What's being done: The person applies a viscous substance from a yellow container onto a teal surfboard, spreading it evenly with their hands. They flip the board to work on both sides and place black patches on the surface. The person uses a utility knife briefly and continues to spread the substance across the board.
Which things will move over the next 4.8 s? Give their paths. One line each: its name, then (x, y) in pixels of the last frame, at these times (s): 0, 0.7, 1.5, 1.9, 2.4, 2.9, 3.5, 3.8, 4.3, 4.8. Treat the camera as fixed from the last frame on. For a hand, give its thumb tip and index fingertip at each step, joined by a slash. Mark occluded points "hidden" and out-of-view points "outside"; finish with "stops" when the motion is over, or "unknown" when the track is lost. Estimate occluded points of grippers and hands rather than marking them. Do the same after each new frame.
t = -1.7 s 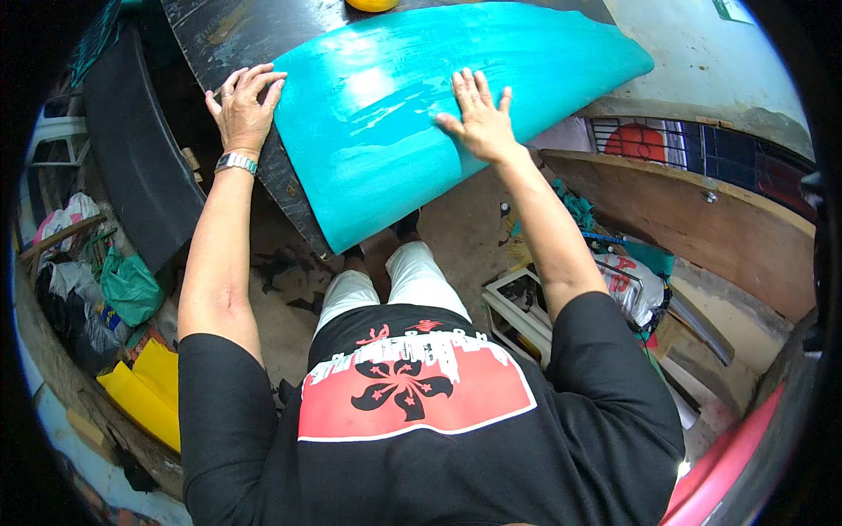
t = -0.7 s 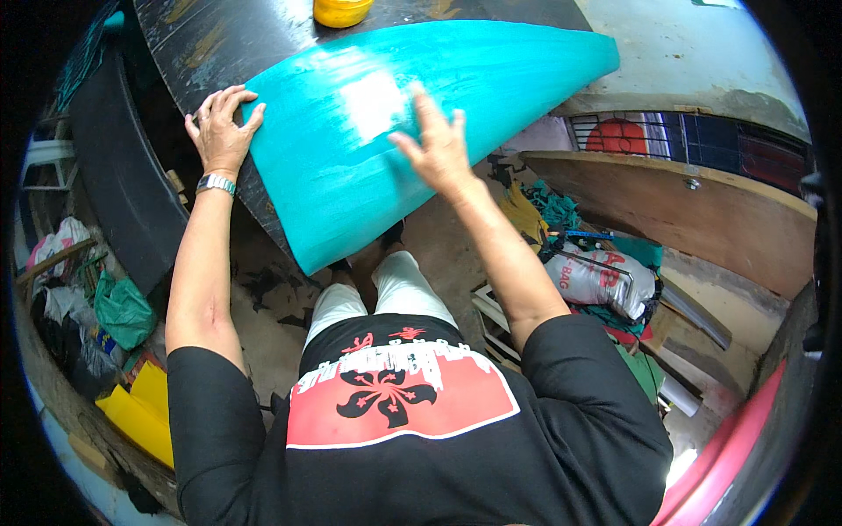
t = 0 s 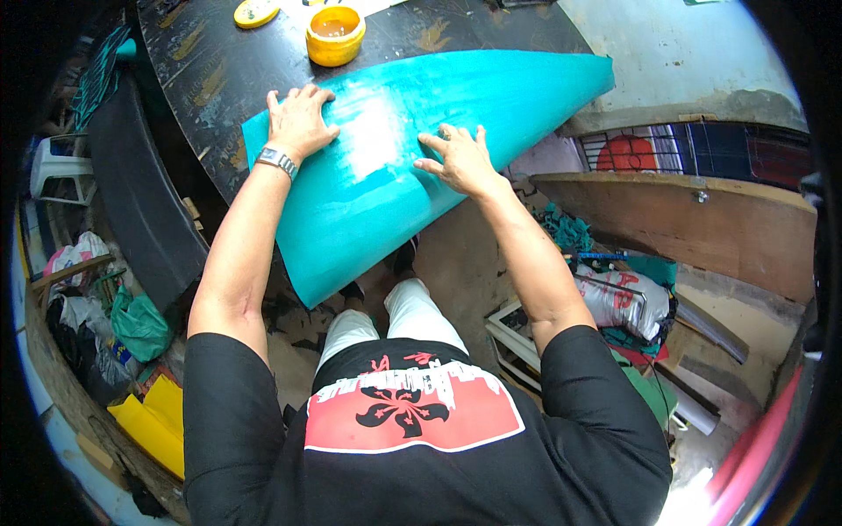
right hand: (418, 165)/(424, 138) (357, 74)/(366, 57) (373, 76)/(381, 72) (448, 149)/(468, 108) (427, 181)/(419, 126) (327, 272)/(330, 202) (312, 260)/(319, 201) (316, 258)/(311, 218) (332, 240)/(322, 204) (309, 240)/(297, 205)

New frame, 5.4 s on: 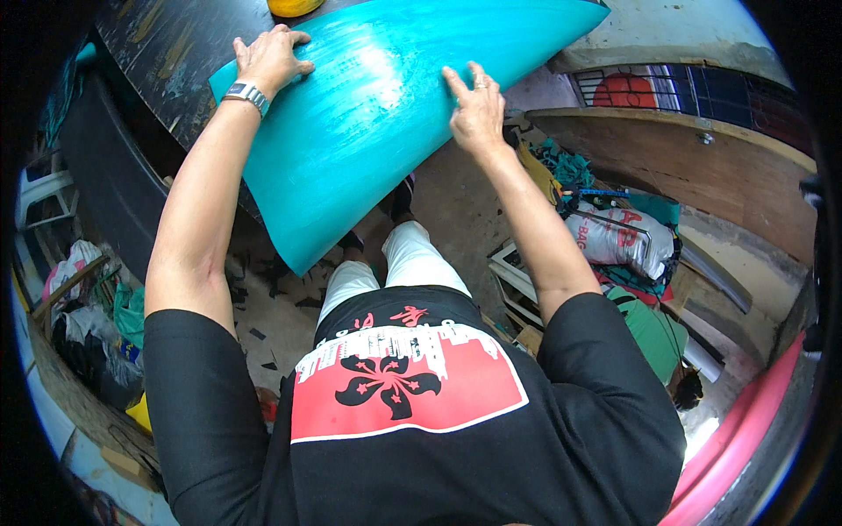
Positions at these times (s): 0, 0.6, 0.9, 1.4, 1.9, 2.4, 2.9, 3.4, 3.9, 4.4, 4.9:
left hand: (305, 67)/(304, 38) (302, 70)/(301, 42) (301, 70)/(299, 42) (302, 74)/(301, 47) (305, 74)/(303, 46) (304, 72)/(303, 44) (301, 70)/(299, 42) (299, 69)/(297, 43) (287, 78)/(271, 32) (276, 86)/(262, 39) (282, 87)/(264, 41)
right hand: (461, 104)/(438, 73) (453, 105)/(431, 86) (427, 132)/(403, 114) (400, 21)/outside (329, 8)/outside (415, 79)/(402, 72) (368, 167)/(374, 123) (382, 157)/(385, 127) (545, 50)/(572, 44) (561, 31)/(570, 55) (559, 40)/(576, 50)

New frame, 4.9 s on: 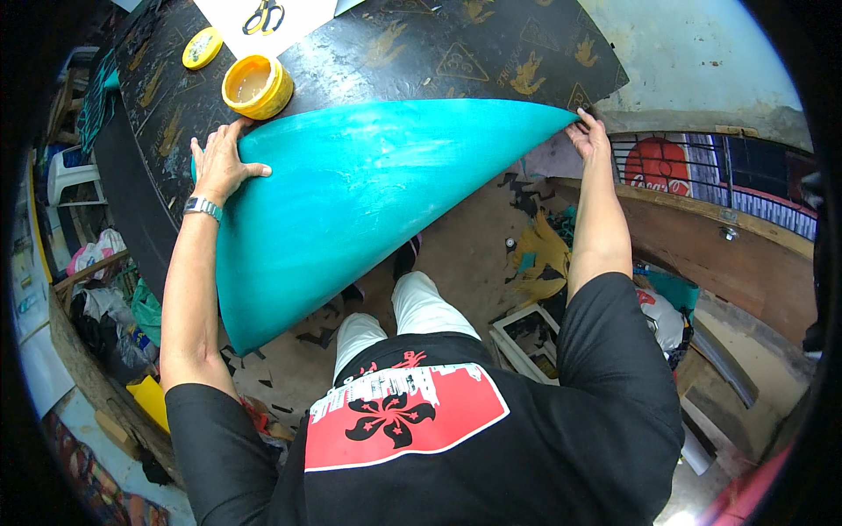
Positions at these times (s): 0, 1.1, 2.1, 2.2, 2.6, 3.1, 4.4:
large teal sheet: (345, 197) (368, 192) (334, 197) (337, 193) (343, 176) (334, 177) (349, 172)
left hand: (263, 175)/(248, 126) (186, 188)/(157, 173) (169, 171)/(147, 150) (170, 170)/(158, 147) (160, 272)/(147, 265) (217, 338)/(220, 328) (256, 274)/(253, 274)
right hand: (575, 111)/(597, 120) outside (428, 199)/(431, 145) (423, 197)/(420, 145) (426, 193)/(430, 139) (434, 191)/(430, 138) (378, 216)/(368, 171)

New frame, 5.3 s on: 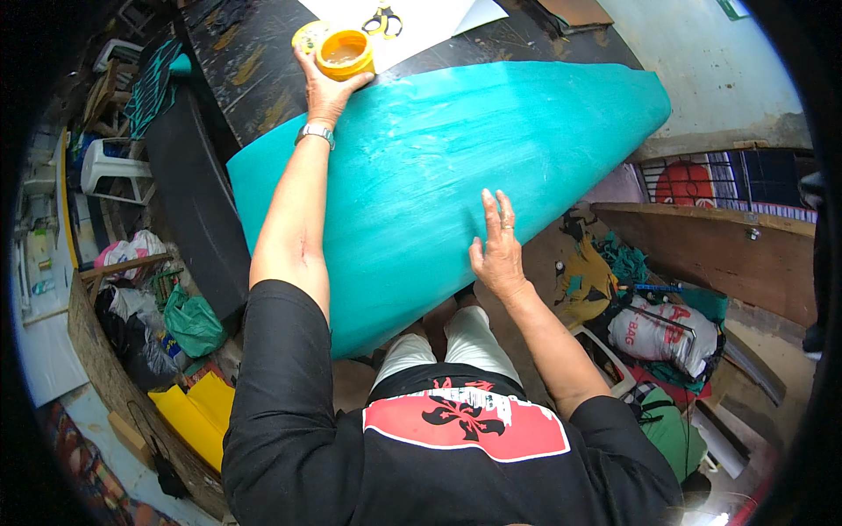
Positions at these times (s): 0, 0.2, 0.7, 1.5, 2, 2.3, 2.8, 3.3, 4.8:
yellow glue container: (345, 57) (344, 54) (463, 67) (459, 70) (463, 79) (461, 77) (449, 62) (442, 57) hidden
yellow container lid: (307, 36) (307, 36) (307, 36) (314, 31) (479, 52) (476, 56) (461, 47) (447, 41) hidden
left hand: (375, 75)/(295, 42) (374, 68)/(296, 41) (480, 99)/(420, 33) (335, 35)/(294, 27) (484, 81)/(469, 40) (469, 90)/(475, 41) (444, 63)/(460, 32) (437, 57)/(450, 26) (463, 203)/(462, 196)
right hand: (483, 241)/(489, 191) (480, 246)/(485, 196) (479, 244)/(485, 197) (475, 250)/(485, 204) (470, 250)/(480, 202) (466, 252)/(475, 203) (431, 228)/(456, 170) (508, 219)/(543, 176) (562, 239)/(595, 207)

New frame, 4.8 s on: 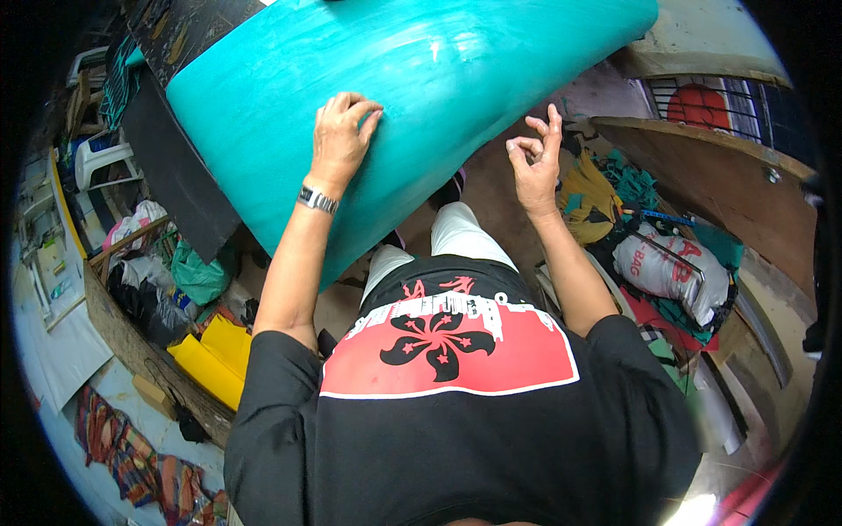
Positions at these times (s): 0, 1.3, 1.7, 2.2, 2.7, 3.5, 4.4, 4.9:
left hand: (380, 115)/(378, 109) (321, 43)/(315, 42) (258, 192)/(267, 212) (221, 262)/(222, 254) (269, 326)/(274, 328) (290, 337)/(286, 331) (295, 266)/(293, 263) (273, 249)/(265, 249)
right hand: (511, 146)/(552, 108) (495, 213)/(524, 182) (449, 229)/(451, 178) (422, 239)/(413, 194) (521, 228)/(521, 208) (492, 250)/(484, 229) (201, 214)/(186, 200) (188, 228)/(177, 205)

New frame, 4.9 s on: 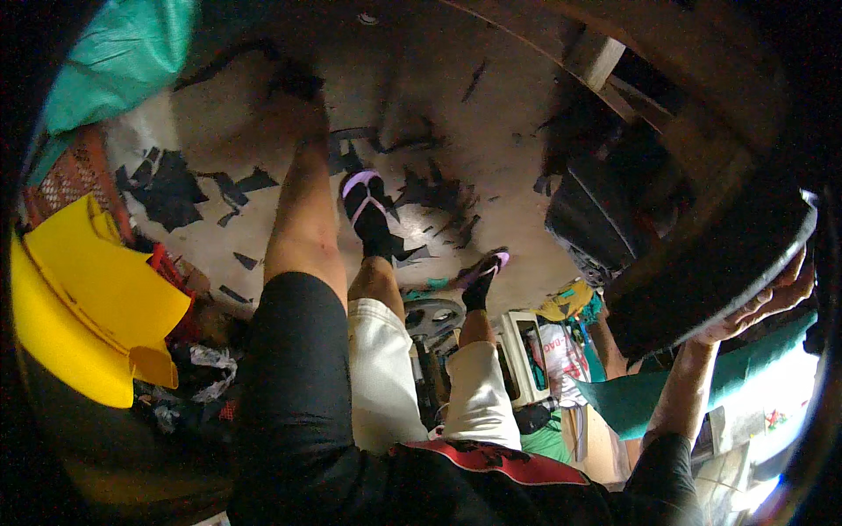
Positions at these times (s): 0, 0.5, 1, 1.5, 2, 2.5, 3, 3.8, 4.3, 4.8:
black scrap piece: (297, 82) (335, 165) (614, 481) (690, 501) (775, 424) (796, 388) hidden hidden hidden hidden
left hand: (316, 84)/(296, 70) (343, 160)/(336, 159) (523, 409)/(515, 417) (702, 471)/(705, 420) unknown
right hand: (778, 294)/(816, 260) (732, 219)/(784, 210) (524, 422)/(581, 407) (602, 477)/(679, 439) (708, 377)/(763, 345) (745, 377)/(768, 322) unknown

